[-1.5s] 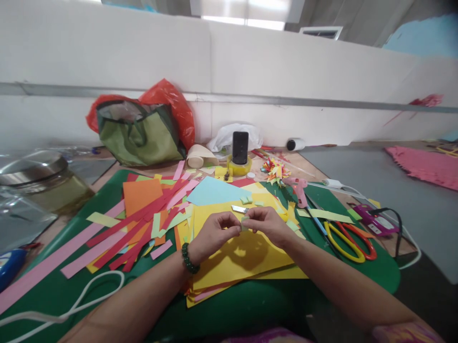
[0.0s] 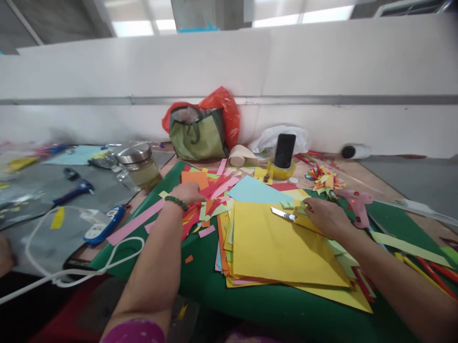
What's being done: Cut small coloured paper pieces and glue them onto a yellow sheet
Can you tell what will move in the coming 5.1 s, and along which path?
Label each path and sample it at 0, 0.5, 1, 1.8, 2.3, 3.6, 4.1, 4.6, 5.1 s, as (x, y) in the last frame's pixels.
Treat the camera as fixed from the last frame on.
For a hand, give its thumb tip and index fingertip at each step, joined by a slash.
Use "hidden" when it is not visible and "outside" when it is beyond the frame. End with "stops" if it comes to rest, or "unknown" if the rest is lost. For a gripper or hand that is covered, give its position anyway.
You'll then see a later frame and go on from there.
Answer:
short light green paper strip: hidden hidden (200, 188) (240, 210) (276, 229) (283, 242) stops
pink hot glue gun: (357, 203) (357, 203) (357, 203) (357, 203) (357, 203) hidden (329, 240) (322, 240) (322, 240)
left hand: (205, 201)/(198, 199) (203, 205)/(202, 203) (197, 182)/(194, 187) (195, 179)/(196, 181) (284, 215)/(281, 216) (278, 238)/(276, 246) (276, 240)/(274, 244) stops
right hand: (308, 207)/(305, 208) (344, 201)/(333, 190) (331, 208)/(324, 202) (284, 222)/(278, 221) (274, 226)/(288, 227) unknown

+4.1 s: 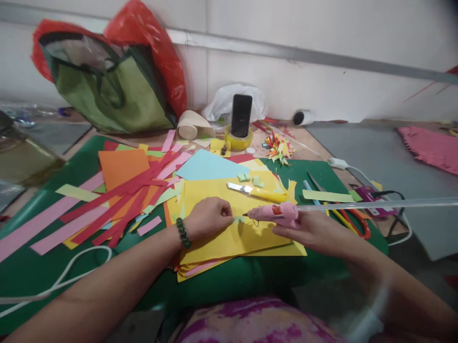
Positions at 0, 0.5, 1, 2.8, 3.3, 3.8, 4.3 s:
short light green paper strip: (238, 218) (238, 219) (237, 220) (227, 196) (231, 195) (234, 195) (234, 197)
pink hot glue gun: (276, 213) (271, 214) (271, 214) (311, 166) stops
left hand: (231, 218)/(230, 222) (229, 218)/(229, 223) (228, 217)/(229, 222) (230, 192)/(218, 192) (234, 200)/(225, 202) (238, 200)/(233, 203) (238, 202)/(235, 206)
right hand: (273, 228)/(266, 224) (268, 228)/(270, 232) (268, 225)/(274, 232) (303, 172)/(323, 187) (238, 206)/(229, 210) (233, 196)/(241, 200) (233, 196)/(242, 200)

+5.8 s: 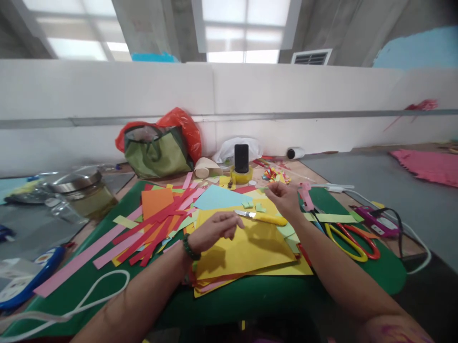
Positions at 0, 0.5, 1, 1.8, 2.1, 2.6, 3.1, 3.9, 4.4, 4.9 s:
short light green paper strip: (266, 191) (261, 192) (258, 206) (260, 193) (249, 200) (268, 185) (248, 205) hidden hidden (266, 211)
left hand: (241, 218)/(242, 229) (213, 197)/(212, 198) (219, 206)/(220, 204) (231, 201)/(228, 196) (254, 202)/(250, 204) (221, 196)/(216, 194) (252, 206)/(255, 190) (219, 183)/(216, 188) (249, 212)/(252, 192) (227, 181)/(219, 186)
right hand: (263, 190)/(265, 195) (264, 196)/(257, 191) (260, 209)/(264, 209) (260, 193)/(264, 197) (253, 201)/(257, 204) (270, 181)/(272, 188) (249, 205)/(252, 209) (273, 183)/(269, 195) (269, 180)/(267, 192) (356, 157)/(346, 173)

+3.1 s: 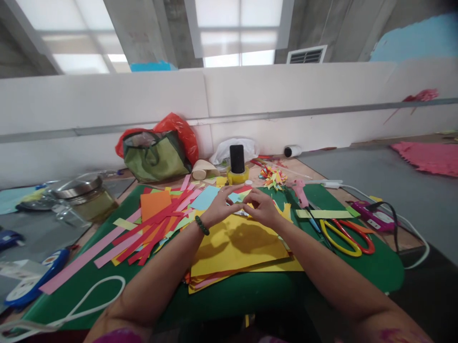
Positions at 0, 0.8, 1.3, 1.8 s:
short light green paper strip: (242, 205) hidden hidden (259, 210)
left hand: (244, 205)/(247, 190) (214, 184)/(211, 190) (243, 211)/(246, 192) (221, 181)/(213, 187)
right hand: (241, 204)/(245, 208) (263, 182)/(261, 194) (258, 179)/(257, 191) (337, 153)/(331, 169)

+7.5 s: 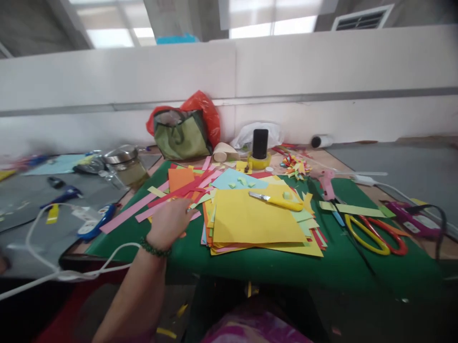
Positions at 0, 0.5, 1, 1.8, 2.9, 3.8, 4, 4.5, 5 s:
short red paper strip: hidden hidden (204, 177) (246, 197) (249, 197) (249, 201) stops
left hand: (195, 211)/(194, 207) (195, 190)/(197, 188) (206, 175)/(207, 181) (248, 196)/(247, 203) (253, 201)/(248, 200) (250, 198)/(243, 200) (248, 193)/(245, 199) (250, 199)/(246, 201) (252, 199)/(249, 204)

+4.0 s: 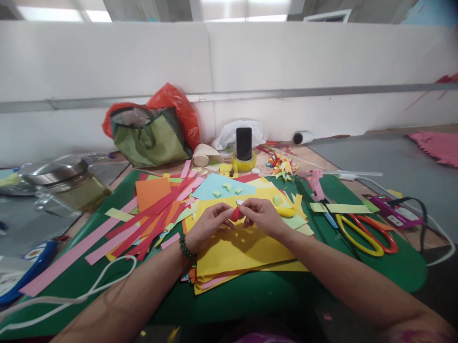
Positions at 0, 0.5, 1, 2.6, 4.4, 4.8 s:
pink hot glue gun: (314, 180) (314, 180) (314, 180) (273, 234) hidden (299, 186)
short red paper strip: (236, 214) (237, 218) (237, 219) (238, 237) (231, 221) (232, 219)
left hand: (236, 208)/(234, 213) (240, 216)/(235, 217) (242, 217)/(238, 220) (236, 237)/(233, 239) (235, 217)/(228, 217) (235, 215)/(228, 217)
right hand: (237, 208)/(240, 215) (237, 211)/(241, 215) (240, 213)/(242, 220) (267, 247)/(255, 235) unknown

